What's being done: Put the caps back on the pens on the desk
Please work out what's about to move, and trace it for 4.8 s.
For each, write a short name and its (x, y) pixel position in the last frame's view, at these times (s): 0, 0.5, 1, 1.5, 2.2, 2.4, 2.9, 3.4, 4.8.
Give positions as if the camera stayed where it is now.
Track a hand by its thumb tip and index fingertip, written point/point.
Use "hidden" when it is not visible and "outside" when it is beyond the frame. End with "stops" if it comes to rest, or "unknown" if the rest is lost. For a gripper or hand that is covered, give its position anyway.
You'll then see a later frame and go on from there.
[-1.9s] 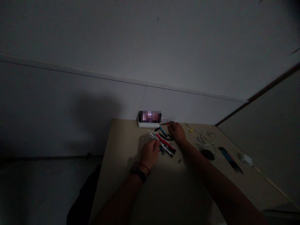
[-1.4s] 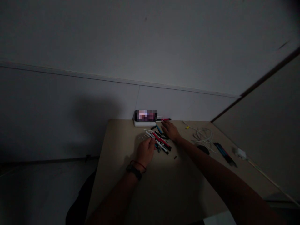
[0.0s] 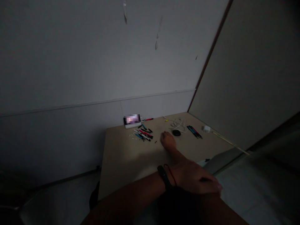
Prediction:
white pen with black end: (146, 137) (146, 137) (146, 137) (146, 137) (146, 137) (146, 137) (146, 137) (147, 140) (153, 138)
left hand: (221, 191)/(219, 195) (211, 179)/(210, 186) (178, 164)/(180, 157) (141, 145)/(141, 137) (144, 145)/(146, 138) (143, 143)/(144, 136) (134, 143)/(133, 139) (137, 148)/(137, 142) (138, 142)/(138, 138)
right hand: (163, 137)/(162, 134) (165, 139)/(164, 136) (164, 143)/(162, 140) (160, 146)/(159, 143) (147, 148)/(147, 142) (148, 147)/(148, 141) (150, 146)/(149, 143) (152, 146)/(150, 144) (155, 142)/(152, 139)

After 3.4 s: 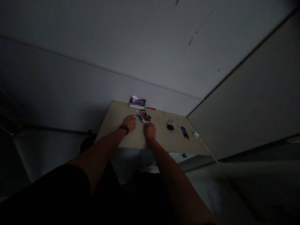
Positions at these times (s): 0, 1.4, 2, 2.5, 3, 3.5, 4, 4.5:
white pen with black end: (144, 122) (151, 122) (144, 114) (143, 111) stops
left hand: (134, 124)/(136, 120) (137, 120)/(137, 117) (139, 119)/(139, 117) (135, 118)/(138, 118) stops
right hand: (147, 127)/(146, 126) (151, 125)/(150, 122) (145, 118)/(144, 115) (143, 113)/(142, 112) (143, 112)/(143, 111) (143, 112)/(142, 112) stops

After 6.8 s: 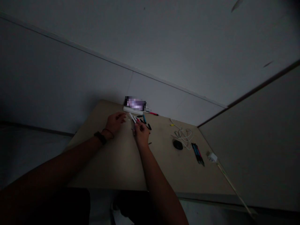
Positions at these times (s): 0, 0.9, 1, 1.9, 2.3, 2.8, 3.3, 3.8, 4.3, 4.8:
white pen with black end: (136, 121) (135, 121) (135, 121) (135, 121) (134, 120) (130, 119) (128, 120) (129, 122) (128, 123) (130, 124)
left hand: (125, 116)/(126, 116) (129, 115)/(127, 115) (129, 115)/(128, 115) (130, 115)/(130, 114) (131, 117)/(131, 114) (132, 121)/(133, 118) (132, 123)/(134, 118) (132, 122)/(134, 120) (132, 123)/(133, 121) (134, 125)/(135, 123)
right hand: (135, 124)/(135, 123) (138, 123)/(136, 123) (137, 123)/(136, 122) (136, 123)/(136, 124) (136, 123)/(136, 124) (143, 123)/(141, 124) (147, 139)/(145, 139) (142, 139)/(142, 138) (139, 129)/(139, 125) (139, 128)/(138, 126)

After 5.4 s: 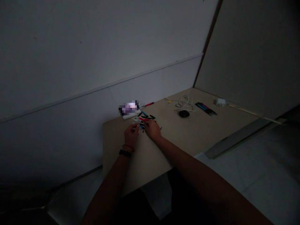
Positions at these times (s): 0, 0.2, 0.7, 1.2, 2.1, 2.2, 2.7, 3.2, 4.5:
left hand: (139, 126)/(139, 124) (138, 126)/(137, 124) (132, 126)/(130, 122) (137, 127)/(137, 125) (140, 128)/(141, 125) (141, 128)/(141, 125) (141, 128)/(141, 126) (136, 125)/(136, 124) (135, 128)/(137, 126)
right hand: (146, 125)/(143, 124) (147, 124)/(144, 123) (145, 124)/(144, 124) (146, 121)/(145, 121) (143, 124)/(142, 127) (143, 124)/(142, 127) (142, 125)/(142, 127) (157, 115)/(156, 116) (147, 123)/(147, 123)

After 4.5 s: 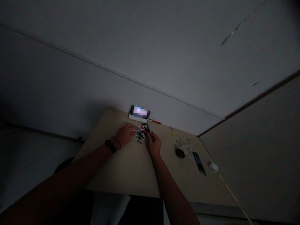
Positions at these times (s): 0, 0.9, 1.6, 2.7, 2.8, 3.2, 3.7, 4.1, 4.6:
black pen cap: hidden hidden hidden hidden hidden hidden (143, 132) (150, 128) (149, 128)
right hand: (149, 136)/(147, 136) (146, 138)/(145, 137) (144, 138)/(146, 137) (154, 134)/(151, 133) (149, 131)/(147, 132) (140, 136)/(139, 134) (144, 134)/(140, 130) (151, 127)/(150, 129) (151, 127)/(150, 129)

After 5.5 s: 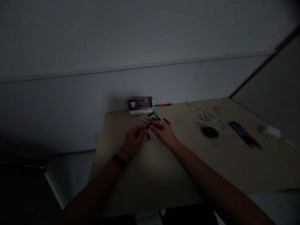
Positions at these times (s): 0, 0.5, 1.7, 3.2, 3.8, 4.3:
black pen cap: (149, 125) (149, 128) stops

